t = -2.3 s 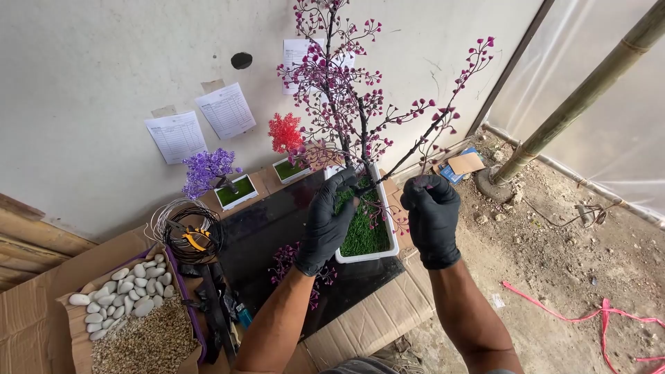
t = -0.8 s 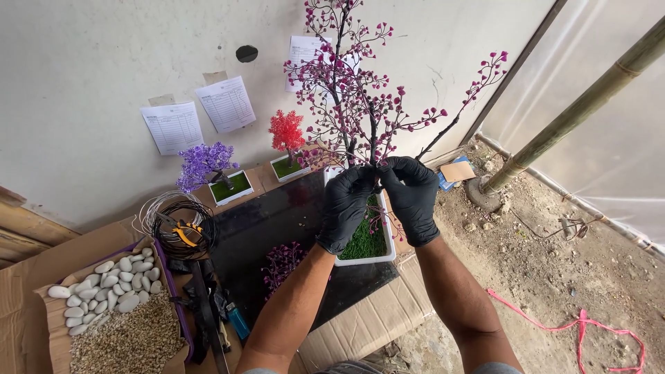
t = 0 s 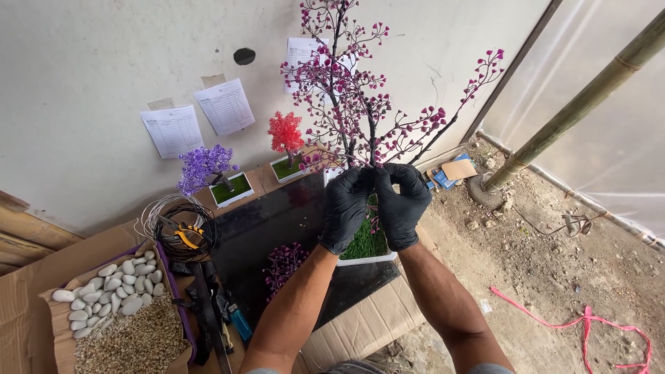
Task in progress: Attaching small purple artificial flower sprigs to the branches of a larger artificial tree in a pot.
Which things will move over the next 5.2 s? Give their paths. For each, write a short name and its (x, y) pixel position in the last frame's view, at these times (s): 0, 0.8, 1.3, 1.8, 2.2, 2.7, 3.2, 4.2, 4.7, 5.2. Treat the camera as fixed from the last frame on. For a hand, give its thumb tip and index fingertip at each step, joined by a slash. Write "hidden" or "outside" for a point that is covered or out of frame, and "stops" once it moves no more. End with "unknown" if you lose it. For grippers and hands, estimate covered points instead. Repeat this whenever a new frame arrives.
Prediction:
left hand: (378, 173)/(381, 169) (373, 176)/(377, 172) (372, 165)/(366, 162) (377, 165)/(369, 163) (376, 165)/(367, 163) (365, 179)/(359, 172) (285, 293)/(285, 282) (269, 286)/(267, 283) (273, 268)/(270, 253) (268, 277)/(270, 271)
right hand: (378, 165)/(382, 171) (377, 168)/(379, 170) (370, 171)/(378, 168) (371, 169)/(377, 168) (370, 169)/(378, 166) (370, 182)/(383, 172) (322, 308)/(315, 293) (303, 259)/(303, 252) (290, 247)/(293, 235) (316, 223)/(315, 207)

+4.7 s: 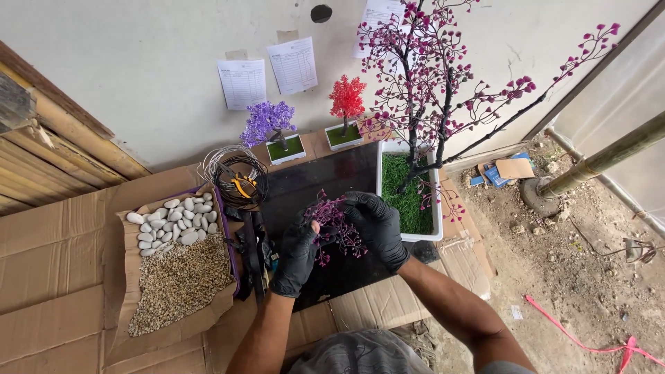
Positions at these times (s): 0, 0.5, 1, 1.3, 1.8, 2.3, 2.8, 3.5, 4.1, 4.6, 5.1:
small purple flower sprig: hidden hidden hidden hidden (304, 220) (277, 213) (278, 216) (231, 260) (311, 213) (358, 221) (379, 216)
left hand: (318, 226)/(317, 213) (311, 235)/(313, 230) (325, 238)/(326, 236) (336, 246)/(338, 246) (314, 247)/(312, 247) (321, 220)/(316, 203) (323, 222)/(320, 218) (272, 270)/(277, 267) (336, 238)/(335, 234) (392, 242)/(384, 253) (406, 240)/(403, 243)
right hand: (342, 207)/(346, 196) (370, 189)/(373, 172) (362, 195)/(364, 181) (333, 219)/(321, 211) (373, 189)/(373, 177) (371, 196)/(371, 185) (357, 205)/(355, 192) (278, 247)/(271, 227) (353, 244)/(358, 235) (404, 241)/(404, 237) (413, 242)/(412, 237)

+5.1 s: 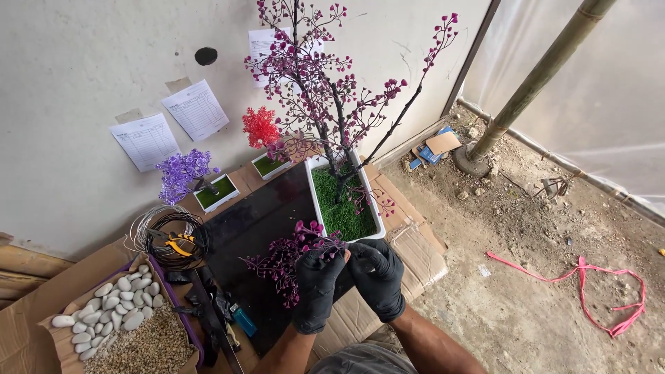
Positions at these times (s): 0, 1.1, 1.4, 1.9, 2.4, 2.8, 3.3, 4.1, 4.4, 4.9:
small purple flower sprig: (316, 237) (412, 159) (405, 153) (403, 157) (344, 174) (338, 167) (369, 169) (302, 157) (305, 155) (306, 186)
left hand: (349, 251)/(347, 255) (340, 164)/(341, 149) (347, 162)/(352, 152) (350, 162)/(353, 154) (357, 172)/(358, 155) (359, 168)/(358, 158) (353, 169)/(355, 154) (348, 170)/(344, 165) (345, 170)/(340, 165) (337, 186)/(332, 182)
right hand: (354, 252)/(350, 247) (368, 176)/(376, 179) (360, 170)/(367, 172) (360, 172)/(367, 174) (353, 170)/(353, 166) (352, 169)/(352, 168) (363, 168)/(364, 171) (355, 172)/(357, 168) (359, 167)/(360, 164) (363, 167)/(363, 162)

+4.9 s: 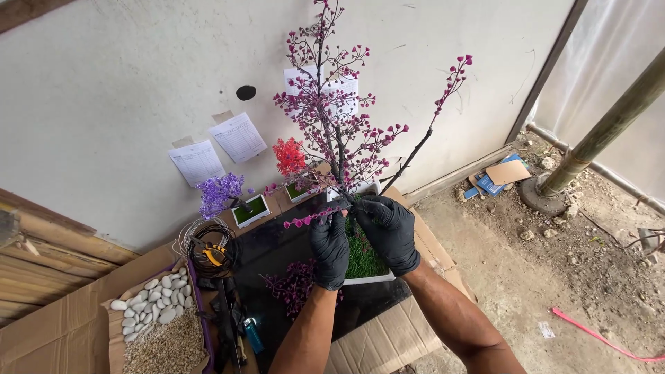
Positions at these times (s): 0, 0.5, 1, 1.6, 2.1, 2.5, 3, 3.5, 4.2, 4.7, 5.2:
small purple flower sprig: (310, 217) (304, 213) (313, 215) (309, 204) (323, 208) (319, 208) (326, 200) (345, 210) (354, 221) stops
left hand: (350, 218)/(346, 213) (343, 220)/(334, 211) (339, 212)/(330, 202) (345, 215)/(340, 209) (345, 213)/(346, 214) (356, 209)/(344, 202) (348, 202)/(345, 198) (363, 210)/(355, 198) (362, 215)/(353, 199) (359, 212)/(351, 200) (356, 214)/(346, 194)

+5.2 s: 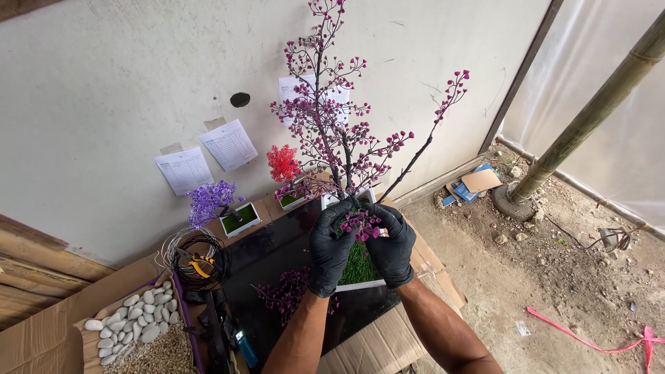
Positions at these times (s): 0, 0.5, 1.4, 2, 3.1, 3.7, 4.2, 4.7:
small purple flower sprig: (361, 224) (365, 222) (366, 225) (372, 224) (375, 228) (369, 227) (371, 229) (375, 229)
left hand: (362, 218)/(352, 199) (357, 212)/(354, 203) (366, 218)/(355, 210) (356, 224)/(357, 212) (359, 224)/(356, 213) (358, 215)/(354, 208) (362, 221)/(359, 215) (346, 226)/(347, 225)
right hand: (361, 219)/(369, 207) (366, 214)/(362, 204) (368, 214)/(367, 203) (360, 218)/(362, 198) (364, 210)/(360, 190) (360, 209)/(363, 200) stops

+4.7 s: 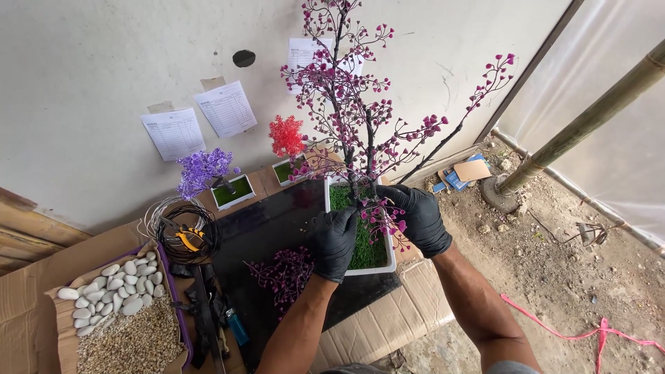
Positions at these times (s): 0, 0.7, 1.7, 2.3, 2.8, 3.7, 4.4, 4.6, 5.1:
large purple artificial tree in white pot: (357, 181) (357, 181) (357, 180) (352, 174) (377, 175) (353, 169) (345, 171) (344, 170) (338, 167)
small purple flower sprig: (382, 216) (387, 214) (388, 213) (392, 217) (391, 205) hidden hidden hidden hidden
left hand: (354, 212)/(356, 211) (363, 208)/(362, 204) (329, 280)/(317, 273) (349, 277)/(360, 269) (333, 260)/(339, 247) (284, 204)/(283, 195) (285, 199)/(285, 199) stops
right hand: (382, 203)/(376, 188) (388, 197)/(391, 192) (377, 170)/(378, 169) (352, 150)/(347, 143) (373, 190)/(376, 188) (385, 177)/(389, 182) (374, 179)/(375, 183) (373, 180)/(374, 183) (364, 185)/(368, 177)

